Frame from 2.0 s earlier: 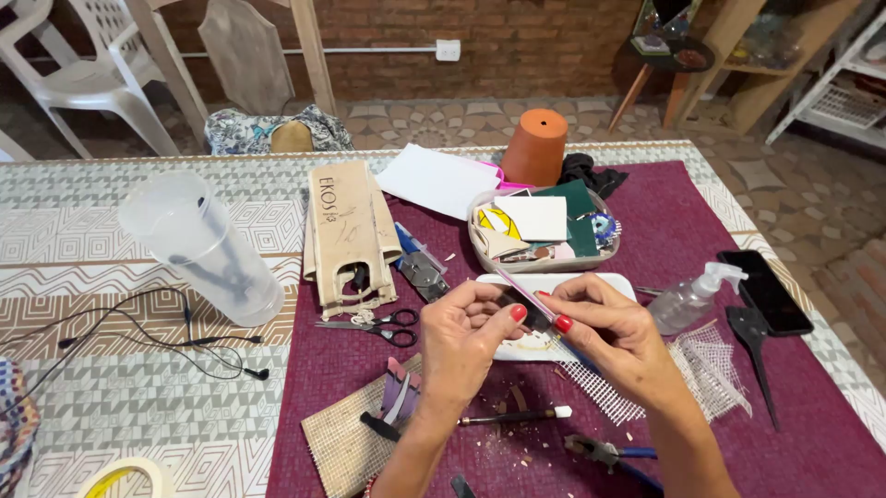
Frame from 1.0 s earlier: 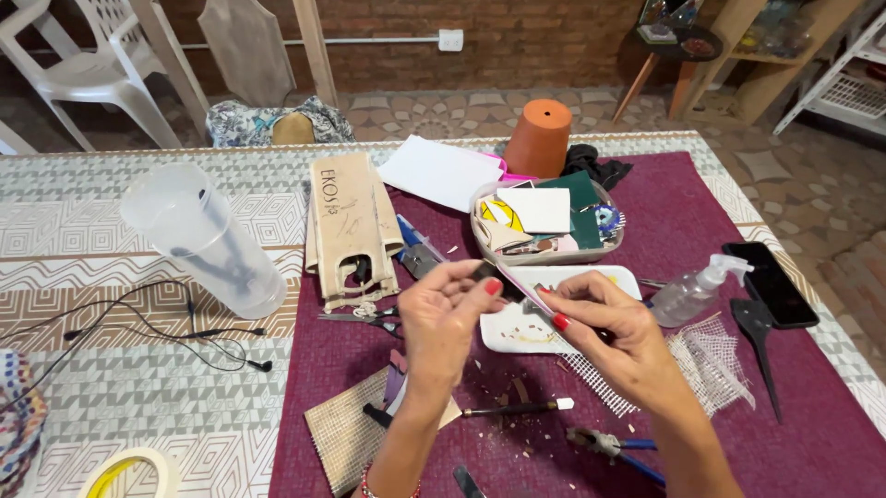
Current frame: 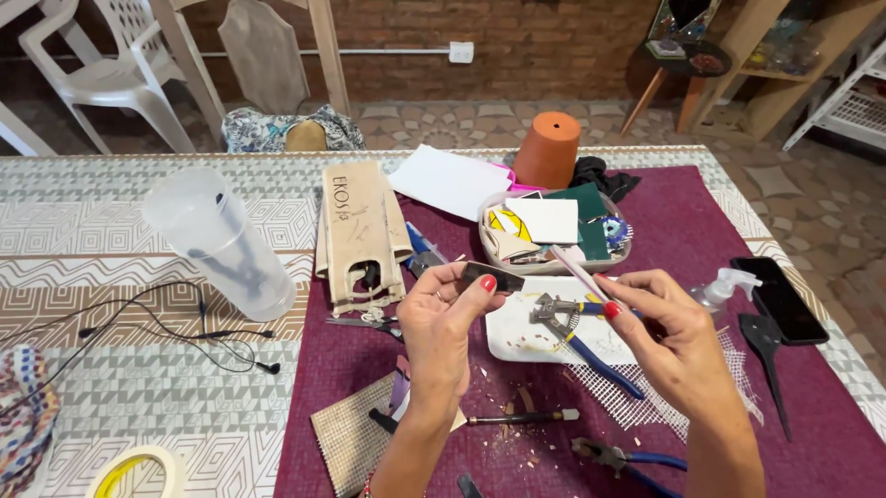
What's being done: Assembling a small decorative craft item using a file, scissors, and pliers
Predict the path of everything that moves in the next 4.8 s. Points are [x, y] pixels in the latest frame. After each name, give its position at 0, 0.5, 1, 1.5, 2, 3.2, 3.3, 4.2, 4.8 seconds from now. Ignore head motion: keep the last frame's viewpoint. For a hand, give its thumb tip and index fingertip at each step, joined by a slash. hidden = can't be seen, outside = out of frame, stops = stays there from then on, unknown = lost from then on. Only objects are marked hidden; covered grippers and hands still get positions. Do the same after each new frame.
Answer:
long pale nail file: [581, 277] [631, 297] [663, 287] [660, 290] [639, 302] [533, 393] [537, 400] [543, 425] [543, 425]
tapered black tile piece: [493, 278] [536, 303] [566, 318] [554, 299] [550, 319] [375, 421] [369, 447] [343, 443] [343, 443]
left hand: [490, 278]/[473, 271] [523, 285]/[522, 282] [543, 300]/[559, 302] [465, 275]/[452, 238] [548, 325]/[559, 286] [363, 401]/[369, 385] [352, 429]/[367, 429] [368, 425]/[375, 399] [374, 424]/[379, 400]
right hand: [609, 310]/[595, 280] [550, 337]/[573, 279] [606, 285]/[586, 304] [584, 303]/[577, 275] [571, 326]/[597, 314] [542, 417]/[545, 384] [547, 424]/[551, 392] [399, 442]/[408, 427] [398, 434]/[402, 426]

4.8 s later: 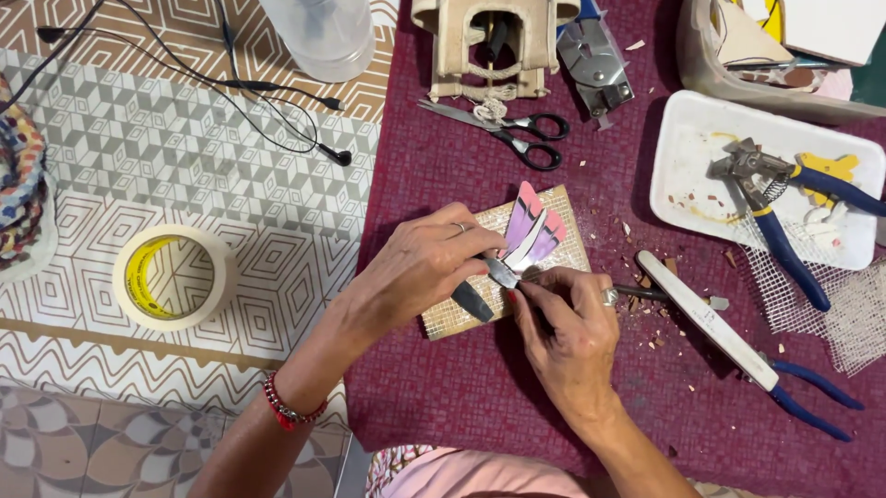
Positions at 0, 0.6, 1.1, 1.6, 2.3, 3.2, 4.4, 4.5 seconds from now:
curved glossy black tile piece: [500, 271] [460, 257] [486, 273] [514, 290] [499, 274] stops
tiny black tile chip: hidden hidden [525, 291] [551, 284] hidden hidden hidden hidden
left hand: [488, 268]/[505, 243] [451, 255]/[464, 235] [462, 293]/[489, 290] [488, 268]/[530, 247] [486, 274]/[496, 228] stops
right hand: [518, 288]/[526, 281] [478, 274]/[485, 275] [535, 303]/[544, 281] [563, 296]/[568, 283] [526, 300]/[535, 283] [547, 302]/[543, 287] [529, 303]/[532, 284] [529, 303]/[533, 283]

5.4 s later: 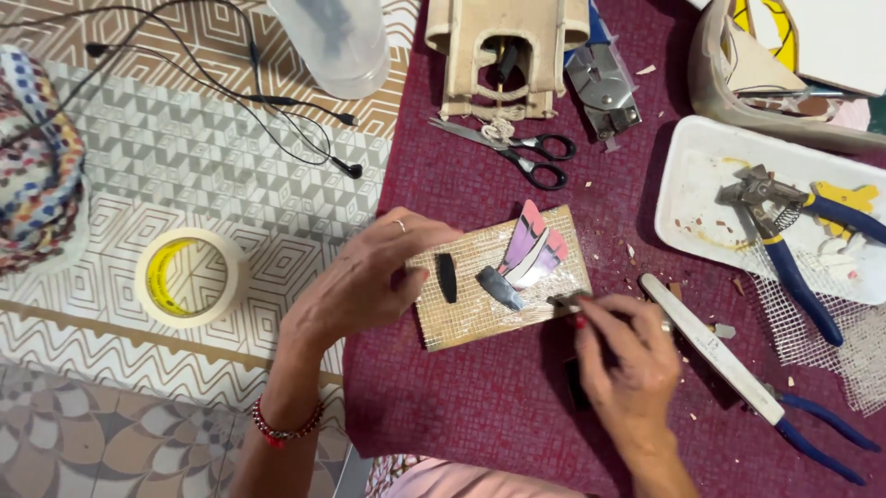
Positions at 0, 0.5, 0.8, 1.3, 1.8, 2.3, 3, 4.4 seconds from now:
long pale nail file: [710, 347] [690, 328] [713, 319] [729, 336] stops
tapered black tile piece: [446, 277] [446, 277] [446, 277] [443, 287] [455, 274] [554, 350] [581, 408] hidden
large white mesh piece: [861, 354] [861, 354] [861, 354] [861, 354] [861, 354] [861, 354] [861, 354] [874, 331]
left hand: [419, 263]/[463, 238] [450, 280]/[488, 268] [405, 291]/[475, 271] [444, 280]/[468, 268] [442, 281]/[464, 265] [544, 363]/[578, 344] [592, 424]/[601, 411] outside/[878, 389]
right hand: [586, 320]/[584, 298] [694, 355]/[715, 326] [723, 345]/[744, 323] [601, 387]/[604, 369] [586, 395]/[588, 374] [572, 365]/[573, 342] [598, 421]/[594, 398] [864, 379]/outside

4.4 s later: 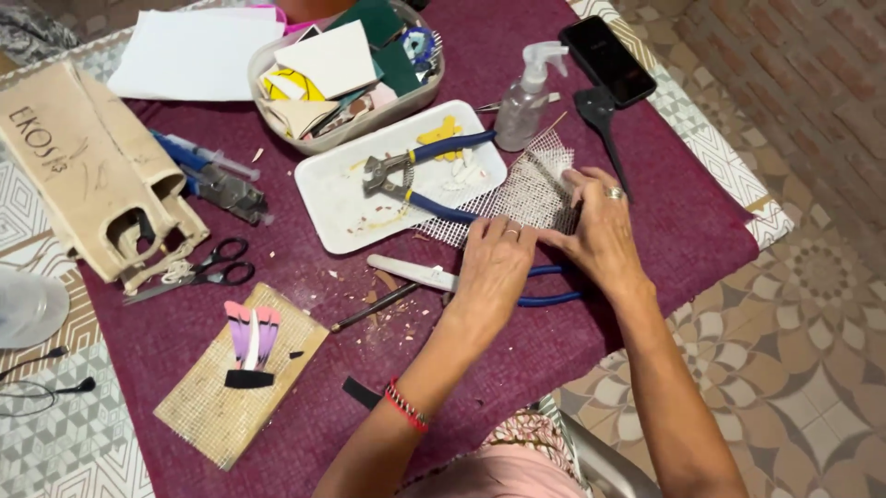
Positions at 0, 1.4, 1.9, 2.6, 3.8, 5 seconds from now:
large white mesh piece: [533, 196] [518, 218] [348, 220] [212, 287] [331, 331] [333, 332]
left hand: [531, 238]/[528, 242] [444, 246]/[449, 224] [323, 263]/[246, 242] [169, 358]/[103, 311] [402, 388]/[329, 363] [376, 386]/[374, 371]
right hand: [536, 236]/[576, 205] [566, 245]/[583, 232] [470, 273]/[492, 272] [430, 233]/[450, 250] [379, 273]/[390, 297] [376, 395]/[377, 327]

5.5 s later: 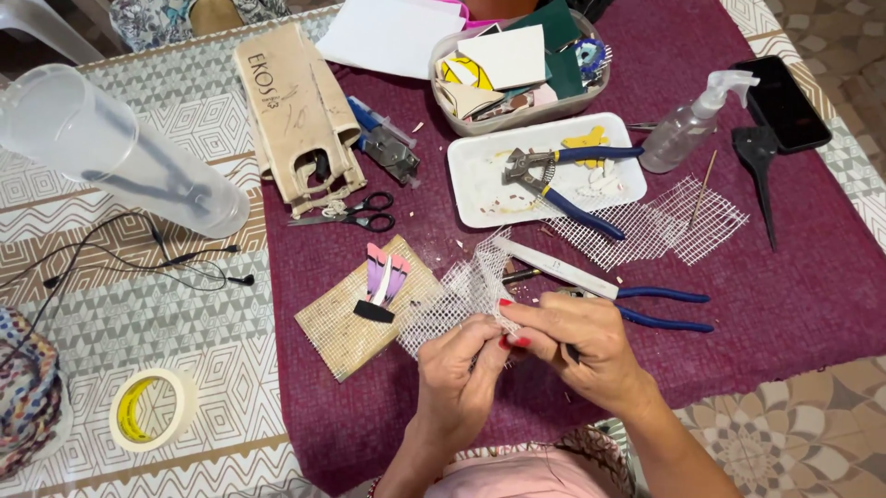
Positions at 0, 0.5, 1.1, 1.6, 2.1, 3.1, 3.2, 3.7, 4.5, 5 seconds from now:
large white mesh piece: [461, 299] [464, 320] [483, 356] [481, 298] [445, 323] [505, 340] [477, 331] [469, 321] [461, 301] [481, 359]
left hand: [507, 336]/[514, 339] [505, 346]/[517, 338] [529, 390]/[516, 386] [505, 363]/[498, 367] [499, 379]/[495, 391] [435, 350]/[438, 366] [441, 380]/[445, 393] [494, 386]/[494, 390] [468, 366]/[466, 363] [491, 409]/[468, 427]
right hand: [520, 336]/[503, 309] [518, 342]/[517, 335] [527, 363]/[532, 378] [514, 397]/[551, 354] [526, 339]/[547, 363] [553, 336]/[560, 368] [553, 360]/[567, 379] [544, 402]/[519, 345] [510, 382]/[511, 377] [518, 417]/[579, 411]

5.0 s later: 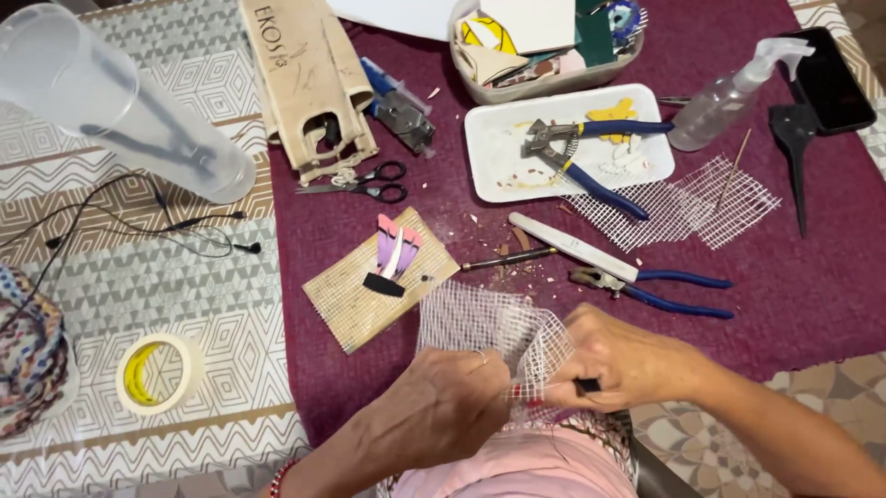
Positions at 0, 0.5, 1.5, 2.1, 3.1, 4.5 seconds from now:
tapered black tile piece: [587, 386] hidden hidden hidden [326, 323] [336, 331]
large white mesh piece: [494, 336] [693, 214] [564, 118] stops
small white mesh piece: hidden [287, 326] [321, 322] [323, 318] [315, 337] [329, 336]
left hand: [506, 387]/[481, 404] [266, 323]/[272, 354] [310, 332]/[311, 311] [337, 325]/[307, 320] [325, 355]/[297, 322] [334, 333]/[317, 321]
right hand: [532, 396]/[595, 392] [720, 225]/[766, 265] [561, 237]/[573, 205] [356, 318]/[343, 300] [342, 333]/[337, 311] [354, 355]/[349, 327]

